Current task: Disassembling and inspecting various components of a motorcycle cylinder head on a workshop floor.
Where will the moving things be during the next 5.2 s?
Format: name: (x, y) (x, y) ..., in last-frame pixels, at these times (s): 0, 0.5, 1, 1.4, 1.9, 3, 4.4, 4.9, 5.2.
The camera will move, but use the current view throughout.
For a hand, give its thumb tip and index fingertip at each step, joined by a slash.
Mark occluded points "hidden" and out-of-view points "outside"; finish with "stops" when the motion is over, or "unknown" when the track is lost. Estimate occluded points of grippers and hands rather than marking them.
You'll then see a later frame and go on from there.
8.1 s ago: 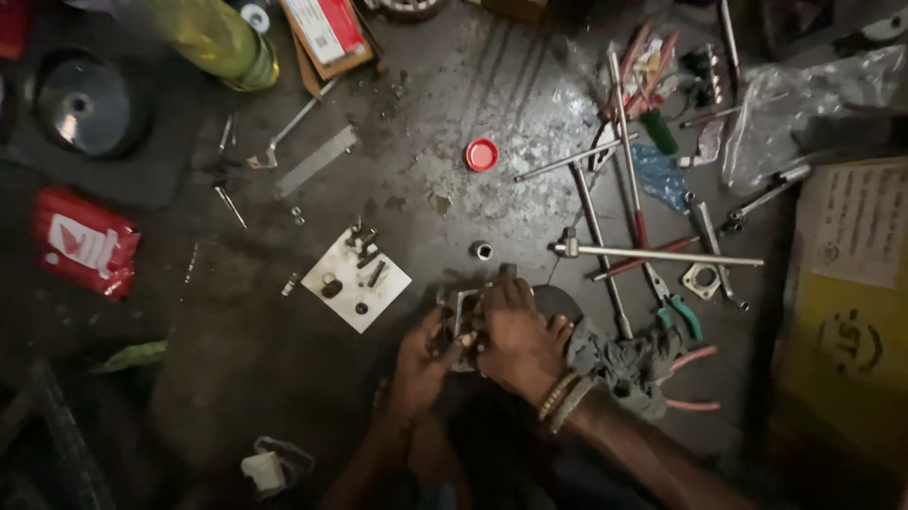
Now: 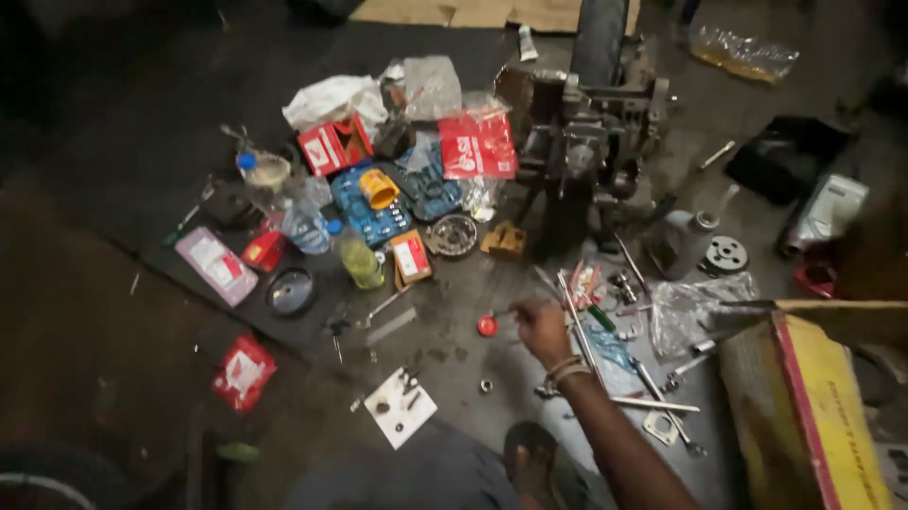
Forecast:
engine valve: (505, 312) (482, 327) (499, 308) (501, 289) (493, 275) (581, 414) hidden hidden outside
right hand: (521, 318)/(511, 305) (486, 335)/(486, 336) (515, 313)/(510, 307) (512, 297)/(502, 285) (497, 281)/(482, 276) (615, 376)/(618, 372) unknown

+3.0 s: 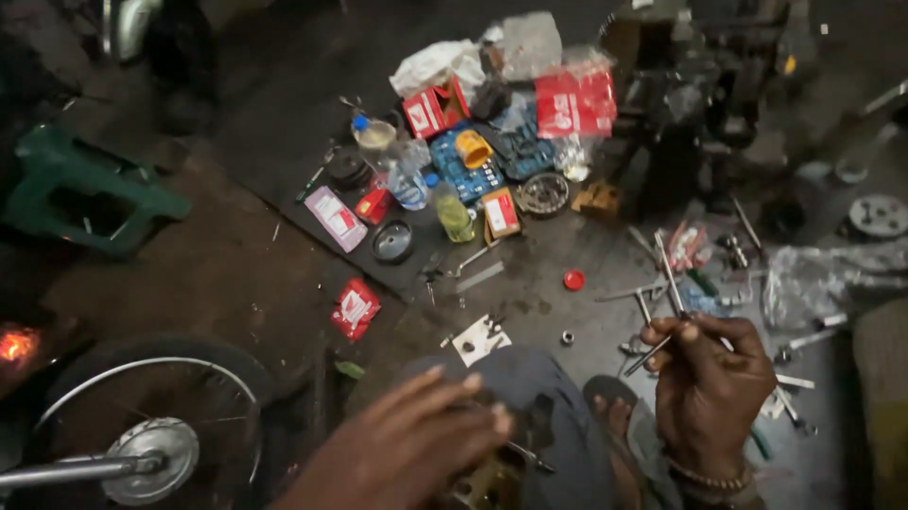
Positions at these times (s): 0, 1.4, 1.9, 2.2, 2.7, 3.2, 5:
metal cylinder head: (497, 468) hidden hidden hidden (497, 374) (540, 372) (524, 350)
engine valve: (650, 354) hidden hidden outside hidden hidden hidden

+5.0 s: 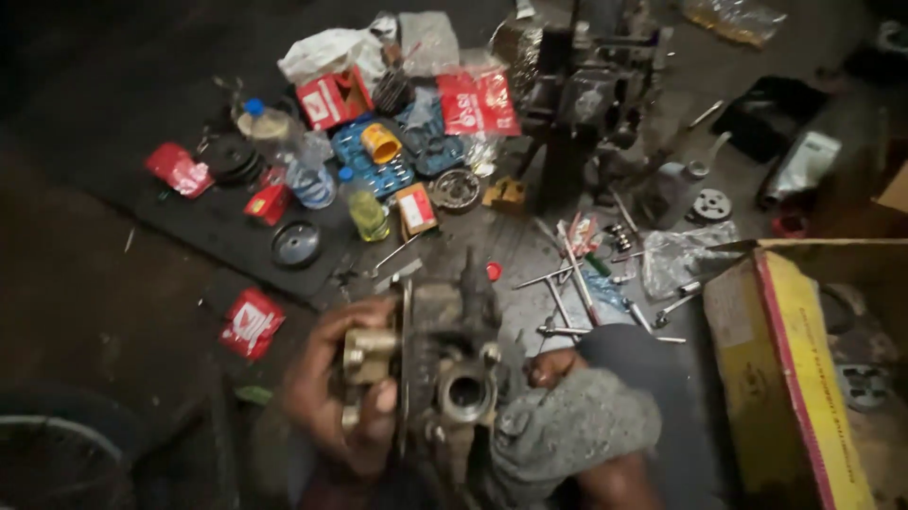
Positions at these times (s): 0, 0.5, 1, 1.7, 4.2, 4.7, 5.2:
metal cylinder head: (426, 382) (412, 303) (467, 361) (500, 361) (505, 395) stops
left hand: (384, 387)/(367, 322) (382, 295)/(373, 262) (483, 370)/(443, 350) (466, 332)/(455, 323) (699, 480)/(702, 446) unknown

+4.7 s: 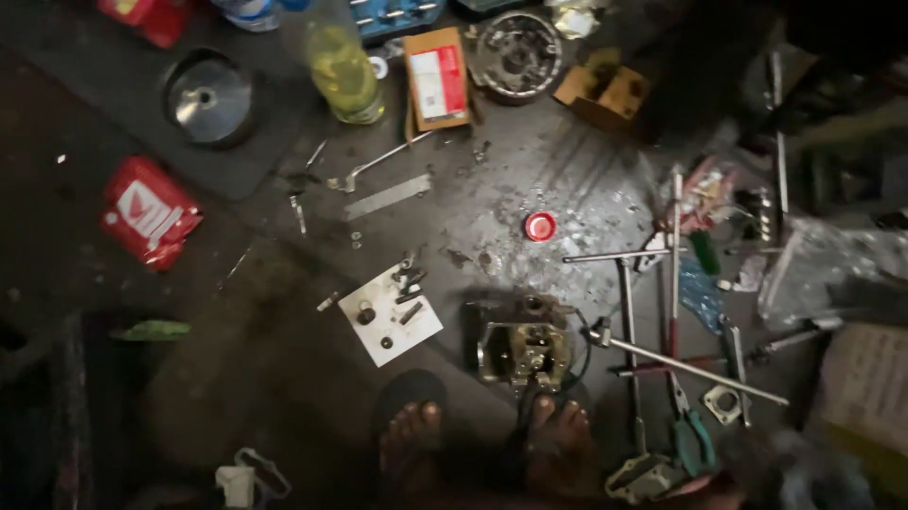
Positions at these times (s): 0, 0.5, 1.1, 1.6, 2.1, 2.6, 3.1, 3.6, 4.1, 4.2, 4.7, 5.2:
valve spring: (366, 316) (366, 316) (366, 316) (395, 335) (445, 340) (496, 345) (548, 350) stops

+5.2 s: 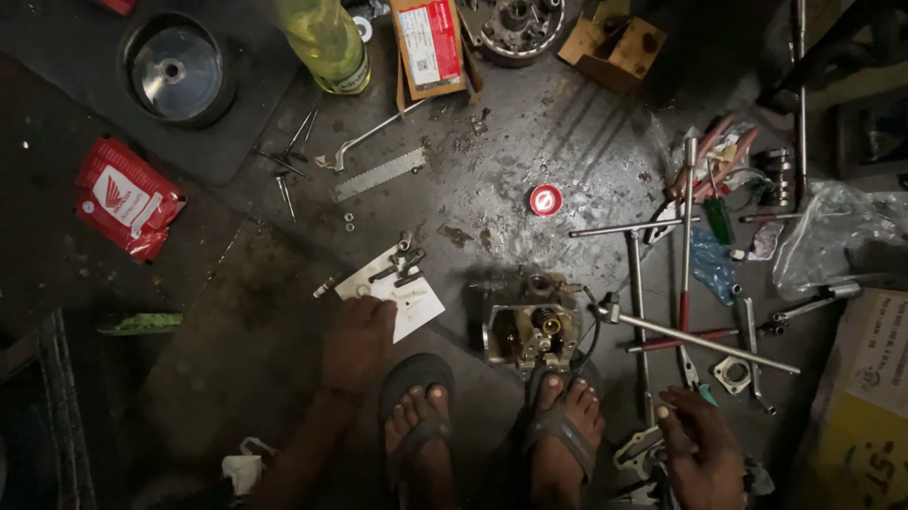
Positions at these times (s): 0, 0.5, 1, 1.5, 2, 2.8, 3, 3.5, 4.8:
round valve spring retainer: (381, 331) (374, 337) (385, 339) (371, 333) (383, 324) (386, 326) (424, 342) (563, 402) (547, 385)
left hand: (392, 318)/(391, 308) (387, 330)/(379, 325) (392, 330)/(381, 324) (368, 318)/(376, 318) (398, 309)/(388, 312) (396, 311)/(386, 315) (420, 345)/(422, 346) (554, 401)/(559, 404) (544, 381)/(551, 355)
right hand: (663, 412)/(666, 395) (664, 407)/(668, 391) (659, 410)/(662, 395) (660, 411)/(662, 395) (658, 412)/(661, 396) (657, 408)/(658, 392) (634, 404)/(631, 382) (575, 408)/(571, 389) (570, 400)/(566, 381)

